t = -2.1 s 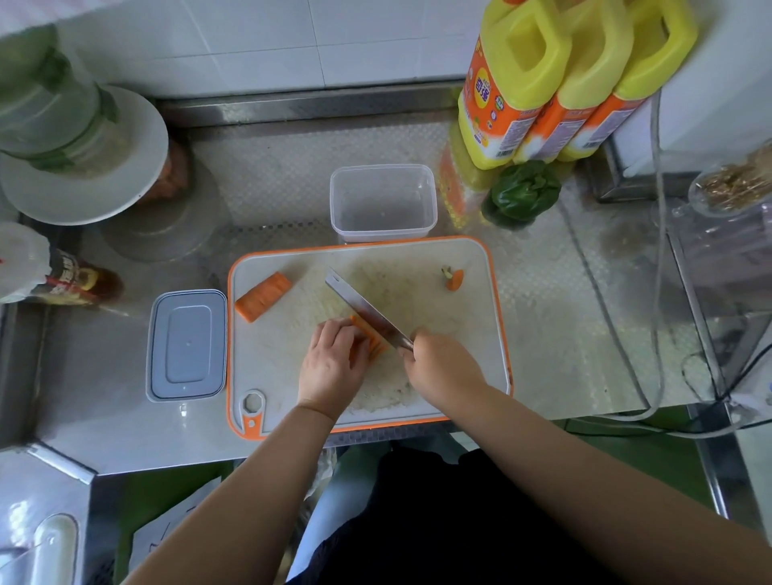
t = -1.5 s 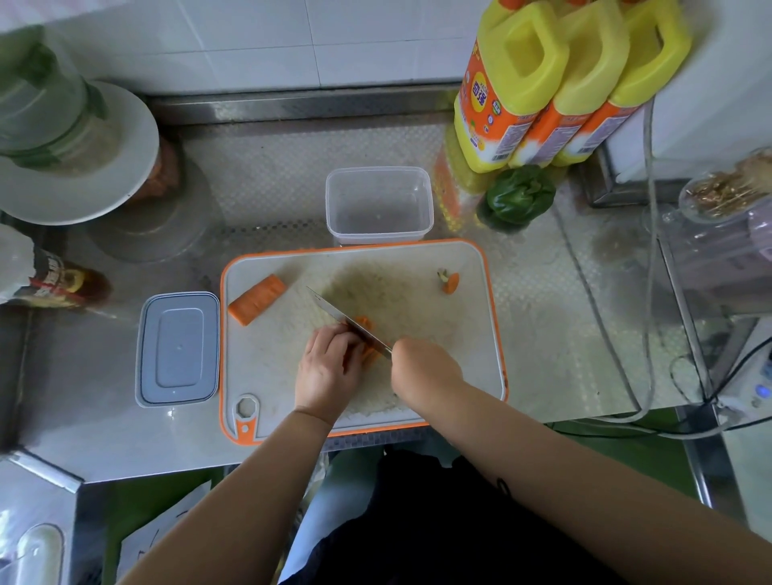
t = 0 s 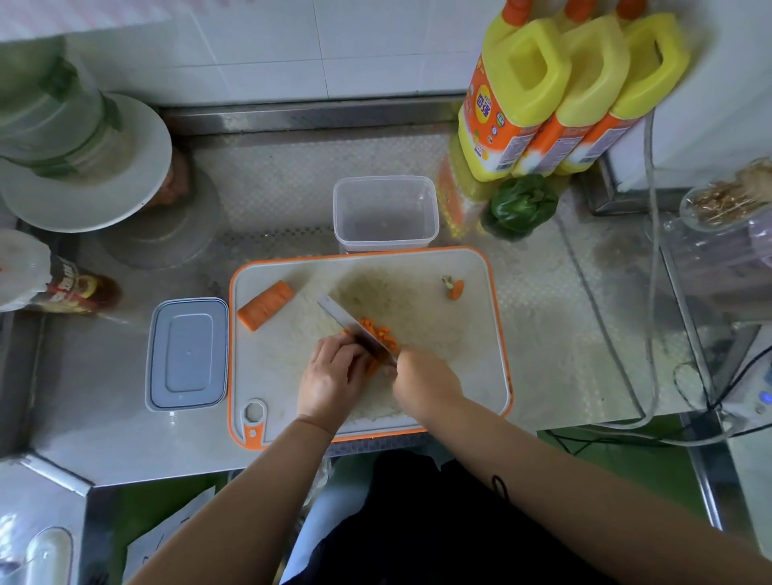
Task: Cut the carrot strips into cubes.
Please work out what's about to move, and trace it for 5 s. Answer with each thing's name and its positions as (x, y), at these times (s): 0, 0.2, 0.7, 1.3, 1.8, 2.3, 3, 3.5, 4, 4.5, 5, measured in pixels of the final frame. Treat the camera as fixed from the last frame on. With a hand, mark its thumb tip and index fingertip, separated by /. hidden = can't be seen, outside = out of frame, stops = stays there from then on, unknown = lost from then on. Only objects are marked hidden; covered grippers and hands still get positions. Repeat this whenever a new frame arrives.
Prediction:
steel kitchen cleaver: (367, 337) (378, 329) (361, 345) (371, 335) (360, 352) (357, 350) (362, 349) (351, 354) (364, 348) (350, 362) (348, 360)
bunch of carrot strips / cubes: (374, 350) (366, 365) (370, 353) (371, 361) (371, 346) (372, 343) (372, 345) (372, 342) (377, 339) (371, 344) (371, 345)
left hand: (362, 353)/(361, 353) (361, 353)/(358, 351) (360, 359)/(356, 358) (358, 360)/(357, 359) (359, 365)/(351, 364) (358, 363)/(352, 362) (353, 370)/(351, 368) (353, 369)/(351, 367) (350, 372)/(353, 370) stops
right hand: (399, 367)/(402, 364) (392, 355)/(406, 360) (405, 373)/(402, 370) (388, 365)/(402, 372) (397, 379)/(399, 377) (402, 384)/(397, 379) (388, 375)/(400, 380) (402, 391)/(393, 389) (386, 383)/(397, 390) (394, 393)/(390, 392) (395, 395)/(390, 398)

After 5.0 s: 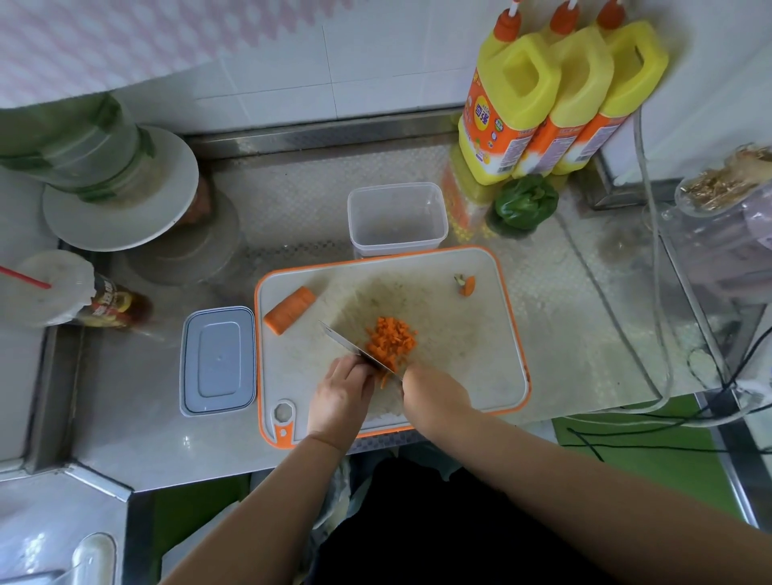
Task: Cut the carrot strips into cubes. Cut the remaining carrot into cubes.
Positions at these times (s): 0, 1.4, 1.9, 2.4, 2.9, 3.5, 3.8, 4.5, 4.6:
steel kitchen cleaver: (370, 357) (366, 358) (368, 358) (363, 361) (373, 341) (403, 337) (400, 336) (382, 375) (389, 357)
bunch of carrot strips / cubes: (390, 344) (389, 346) (387, 345) (387, 344) (393, 337) (376, 354) (378, 361) (389, 343) (397, 335)
left hand: (374, 373)/(373, 371) (367, 377)/(370, 374) (361, 380)/(361, 378) (358, 382)/(364, 375) (360, 379)/(362, 379) (343, 406)/(364, 348) (350, 366)/(355, 357) (310, 368)/(301, 345) (313, 367)/(307, 342)
right hand: (418, 388)/(412, 392) (410, 387)/(405, 388) (400, 382)/(406, 384) (403, 387)/(402, 389) (398, 379)/(404, 383) (411, 375)/(415, 382) (414, 356)/(439, 373) (410, 385)/(436, 390) (414, 372)/(439, 381)

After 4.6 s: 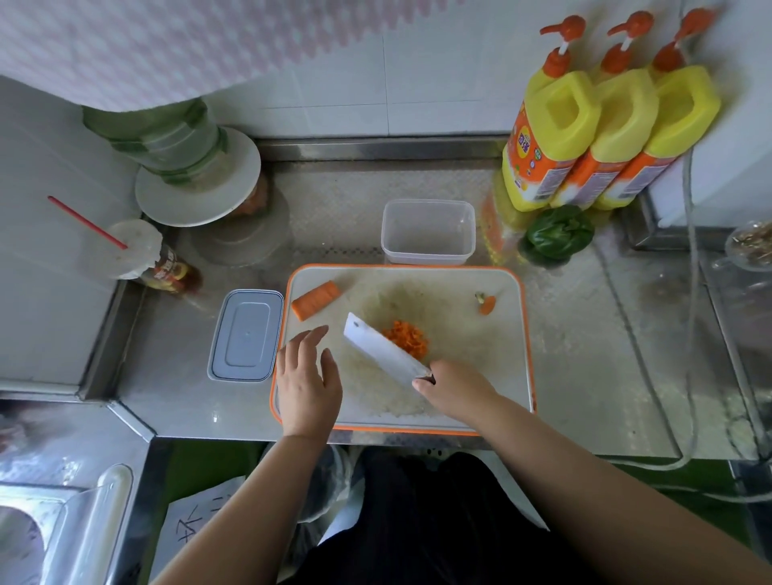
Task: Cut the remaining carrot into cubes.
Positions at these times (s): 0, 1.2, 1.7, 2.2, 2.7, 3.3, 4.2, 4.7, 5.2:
steel kitchen cleaver: (396, 358) (453, 342) (480, 333) (464, 305) (400, 345) (414, 328) (372, 346) (366, 340) (350, 337)
bunch of carrot strips / cubes: (407, 339) (421, 311) (427, 338) (420, 324) stops
large carrot chunk: (315, 300) (315, 300) (315, 300) (315, 300) (316, 299) (335, 327) (351, 354) (356, 352) (359, 353)
left hand: (324, 353)/(322, 330) (400, 341)/(437, 297) (387, 330)/(398, 284) (402, 319)/(419, 307) (310, 311)/(300, 278) (326, 341)/(323, 312) (349, 347)/(363, 348) (355, 351)/(365, 355) (359, 350)/(369, 353)
right hand: (417, 377)/(439, 390) (477, 380)/(489, 349) (518, 384)/(532, 352) (488, 343)/(504, 324) (422, 359)/(446, 379) (432, 341)/(448, 365) (393, 375)/(392, 372) (390, 366)/(389, 369) (386, 367)/(383, 367)

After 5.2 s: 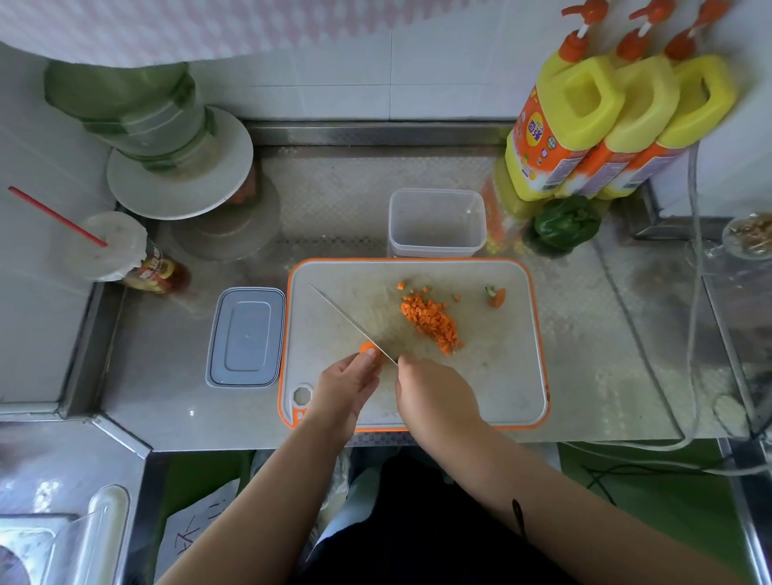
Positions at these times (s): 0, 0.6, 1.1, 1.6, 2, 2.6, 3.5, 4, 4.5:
steel kitchen cleaver: (368, 338) (362, 335) (367, 334) (383, 332) (380, 328) (407, 335) (411, 346) (453, 306) (437, 338)
large carrot chunk: (370, 352) (370, 350) (371, 350) (372, 352) (372, 352) (369, 350) (365, 366) (344, 361) (344, 361)
left hand: (374, 350)/(383, 352) (376, 352)/(386, 360) (375, 351)/(387, 357) (374, 350)/(379, 351) (354, 346)/(331, 335) (390, 367)/(366, 342) (376, 384)/(355, 347) (398, 336)/(397, 320) (405, 367)/(418, 365)
right hand: (409, 369)/(403, 368) (409, 376)/(401, 366) (405, 370)/(403, 356) (410, 374)/(407, 377) (407, 355)/(419, 345) (419, 362)/(431, 365) (425, 369)/(439, 378) (458, 346)/(467, 348) (457, 362)/(466, 360)

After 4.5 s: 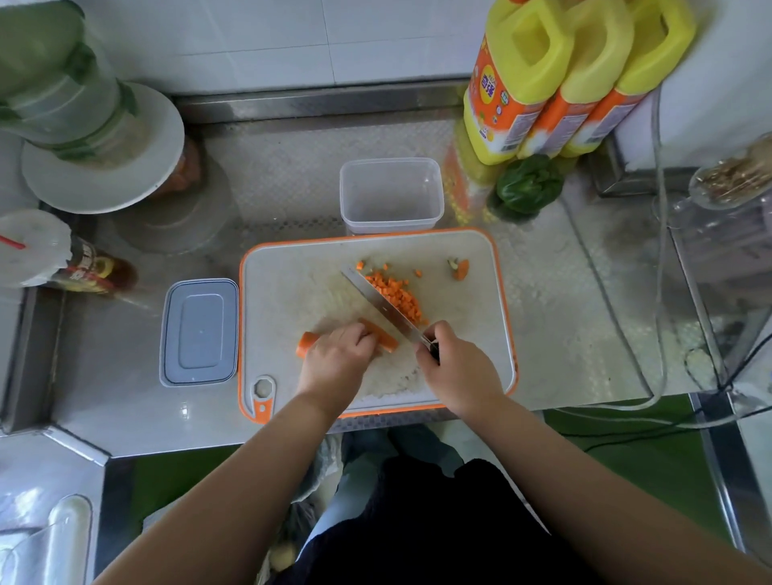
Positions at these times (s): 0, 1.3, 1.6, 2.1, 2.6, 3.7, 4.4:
steel kitchen cleaver: (396, 317) (383, 322) (381, 330) (376, 320) (383, 325) (387, 317) (389, 309)
lengthwise carrot slice: (378, 335) (384, 338) (384, 339) (383, 341) (378, 331) (377, 318) hidden
right hand: (417, 340)/(428, 338) (411, 346)/(420, 354) (417, 355)/(418, 360) (413, 354)/(408, 357) (415, 347)/(420, 350) (413, 335)/(421, 335) (415, 331)/(422, 337)

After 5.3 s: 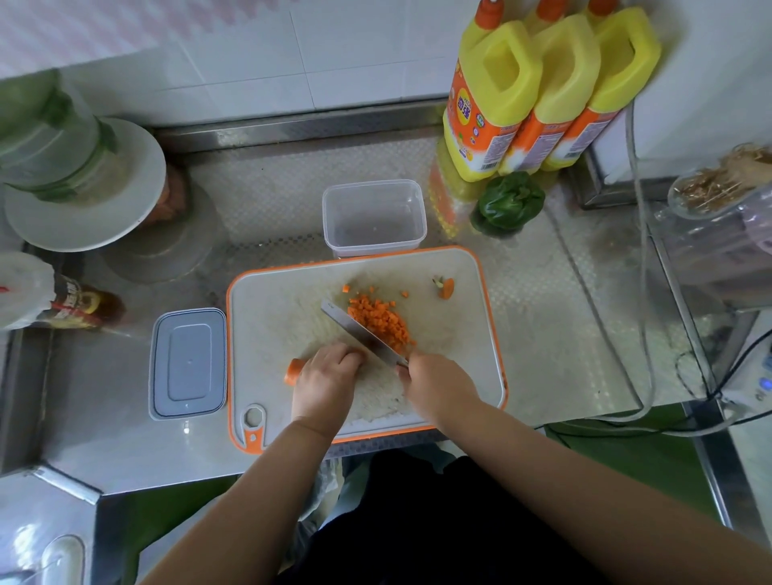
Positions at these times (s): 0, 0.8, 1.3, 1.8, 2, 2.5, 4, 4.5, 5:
steel kitchen cleaver: (373, 341) (369, 341) (363, 357) (361, 355) (360, 361) (359, 356) (363, 347) (353, 371) (374, 343)
large carrot chunk: (296, 373) (296, 373) (296, 373) (296, 373) (296, 373) (296, 373) (337, 386) (319, 385) (323, 385)
left hand: (350, 375)/(358, 364) (351, 372)/(354, 368) (351, 367)/(359, 366) (348, 372)/(350, 375) (348, 369)/(350, 377) (345, 378)/(344, 380) (338, 383)/(337, 368) (327, 405)/(302, 368) (347, 399)/(310, 361)
right hand: (398, 361)/(409, 369) (393, 364)/(404, 375) (394, 377)/(399, 384) (391, 372)/(399, 377) (403, 384)/(400, 384) (389, 374)/(401, 381) (382, 372)/(397, 388) (379, 391)/(393, 407) (396, 360)/(411, 371)

